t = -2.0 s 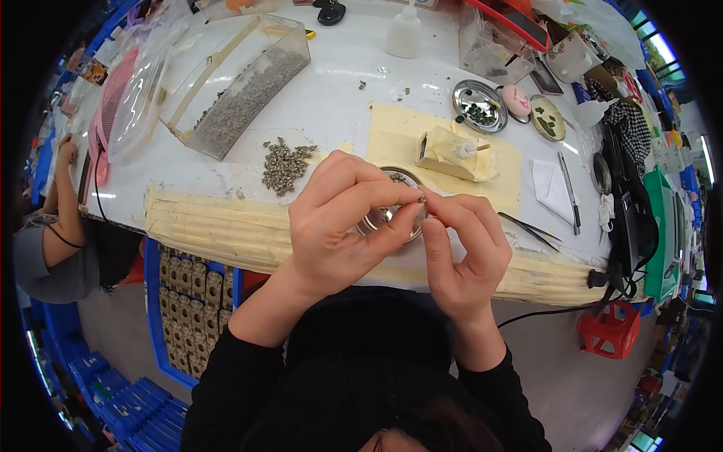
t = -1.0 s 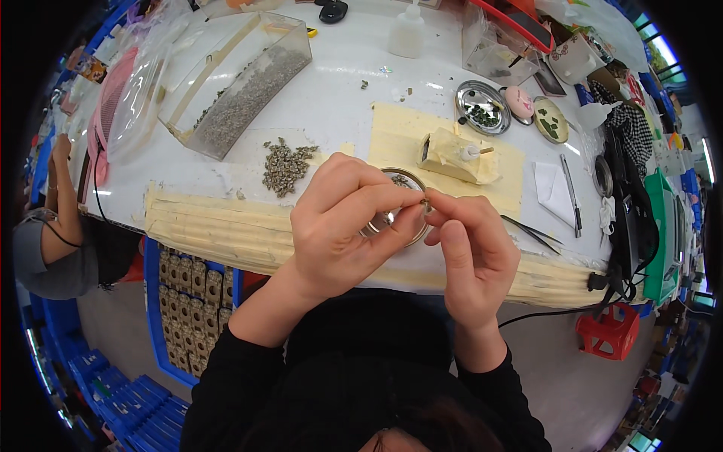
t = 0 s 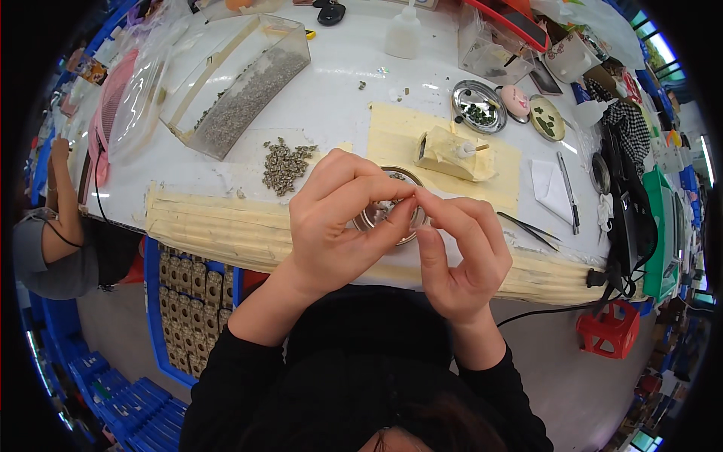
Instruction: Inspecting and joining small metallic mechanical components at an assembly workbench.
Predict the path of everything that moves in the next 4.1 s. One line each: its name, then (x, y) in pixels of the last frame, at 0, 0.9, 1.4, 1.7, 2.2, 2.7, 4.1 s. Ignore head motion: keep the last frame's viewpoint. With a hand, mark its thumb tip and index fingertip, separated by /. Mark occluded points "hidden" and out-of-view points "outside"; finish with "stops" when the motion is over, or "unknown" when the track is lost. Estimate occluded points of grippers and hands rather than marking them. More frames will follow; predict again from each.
small metal component: (415, 195) (412, 192) (407, 196) (410, 195) (417, 195) (421, 195) (429, 207)
left hand: (399, 199)/(405, 187) (400, 200)/(402, 186) (401, 201)/(402, 188) (400, 200)/(402, 186) (401, 202)/(402, 189) (406, 202)/(410, 188) (412, 216)/(418, 200)
right hand: (413, 224)/(425, 192) (409, 232)/(419, 192) (404, 238)/(412, 195) (401, 238)/(413, 194) (416, 214)/(424, 185) (419, 207)/(422, 190) (433, 204)/(419, 206)

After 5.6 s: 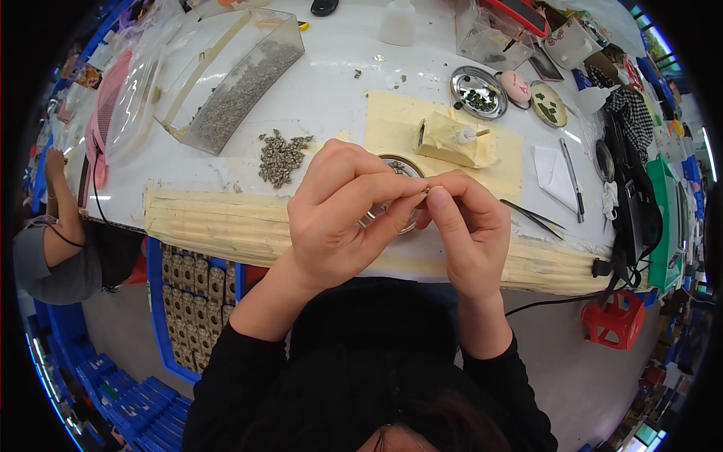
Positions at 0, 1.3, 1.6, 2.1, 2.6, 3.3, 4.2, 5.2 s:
small metal component: (427, 190) (418, 179) (413, 181) (375, 196) (299, 149) hidden hidden hidden
small metal component: hidden hidden hidden hidden hidden hidden (357, 182) (411, 196)
left hand: (409, 193)/(416, 180) (401, 185)/(409, 170) (402, 187)/(406, 172) (363, 203)/(365, 192) (291, 160)/(290, 148) (297, 158)/(292, 154) (349, 195)/(344, 148) (396, 209)/(408, 179)
right hand: (430, 196)/(416, 189) (428, 192)/(417, 176) (434, 191)/(425, 170) (448, 192)/(432, 173) (450, 193)/(432, 179) (442, 188)/(425, 178) (420, 212)/(418, 199) (414, 196)/(423, 188)

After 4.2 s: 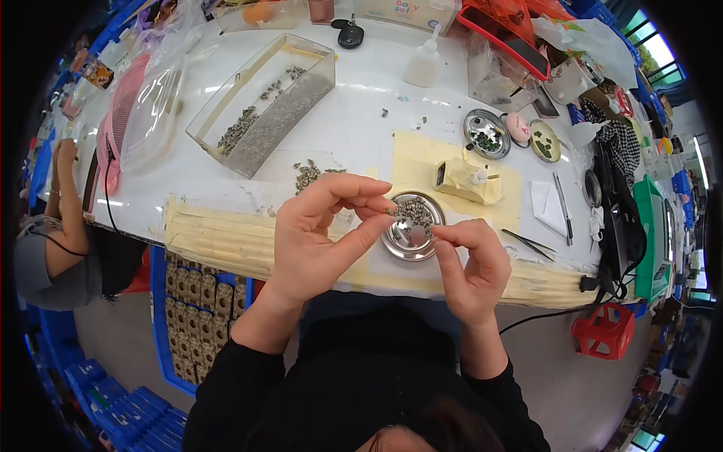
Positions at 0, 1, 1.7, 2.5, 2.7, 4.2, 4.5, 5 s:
small metal component: (392, 212) (434, 225) stops
left hand: (383, 223)/(383, 183) (422, 236)/(433, 212) (423, 235)/(418, 170) (424, 239)/(425, 227) (423, 238)/(425, 226) (423, 229)/(430, 213) stops

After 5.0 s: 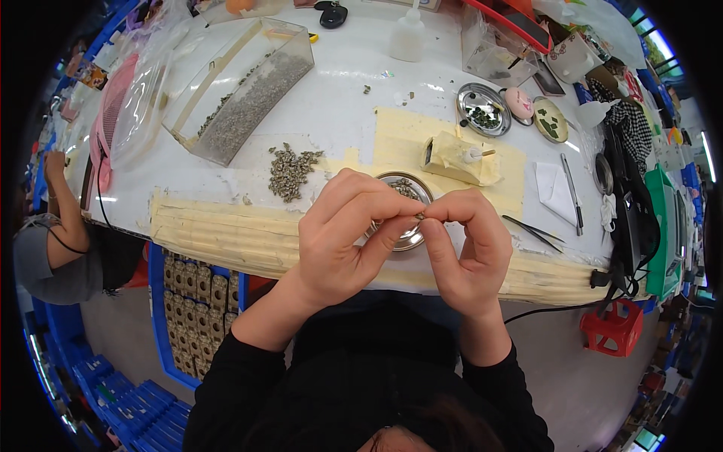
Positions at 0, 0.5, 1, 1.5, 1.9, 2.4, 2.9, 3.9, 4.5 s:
right hand: (419, 219)/(429, 214) (419, 216)/(427, 214) (419, 214)/(427, 211) (423, 218)/(428, 206) (418, 220)/(425, 205) (418, 222)/(427, 207) (417, 221)/(424, 196) (415, 222)/(425, 202) (428, 213)/(435, 197)

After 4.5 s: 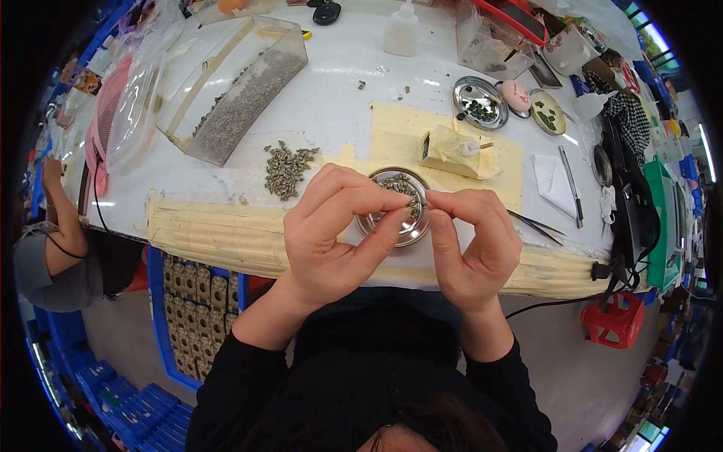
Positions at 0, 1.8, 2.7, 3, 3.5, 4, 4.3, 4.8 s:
right hand: (426, 208)/(433, 191) (451, 185)/(459, 184) (505, 141)/(517, 145) (481, 173)/(494, 149) (412, 226)/(410, 187) (402, 231)/(403, 192) (421, 228)/(398, 197) (399, 236)/(401, 196)

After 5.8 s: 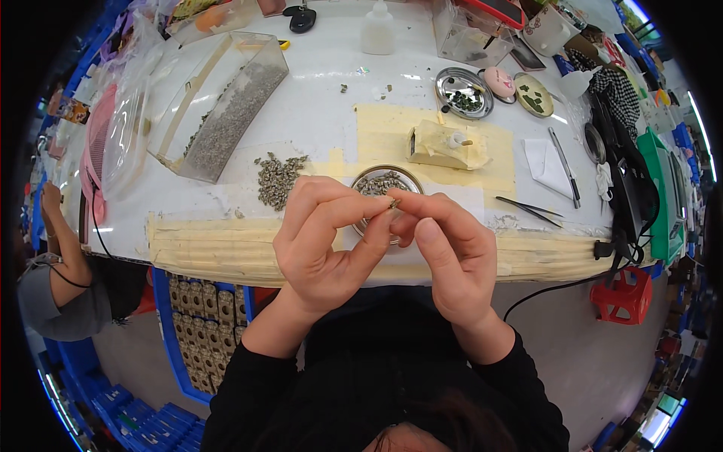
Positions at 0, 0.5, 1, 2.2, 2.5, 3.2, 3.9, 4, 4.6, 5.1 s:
small metal component: (394, 202) (390, 201) (387, 198) (389, 197) (393, 199) (393, 202) (399, 201) (408, 207) (409, 211) (391, 206)
left hand: (383, 213)/(379, 200) (380, 210)/(376, 200) (378, 207)/(374, 197) (380, 207)/(375, 195) (381, 207)/(377, 197) (383, 211)/(379, 199) (388, 210)/(382, 198) (395, 213)/(390, 201) (394, 218)/(398, 204) (390, 208)/(391, 196)
right hand: (409, 235)/(394, 195) (387, 243)/(383, 198) (390, 241)/(391, 186) (393, 242)/(393, 191) (403, 243)/(391, 189) (412, 237)/(388, 193) (410, 227)/(403, 191) (414, 214)/(408, 194) (418, 212)/(404, 203) (402, 225)/(402, 202)

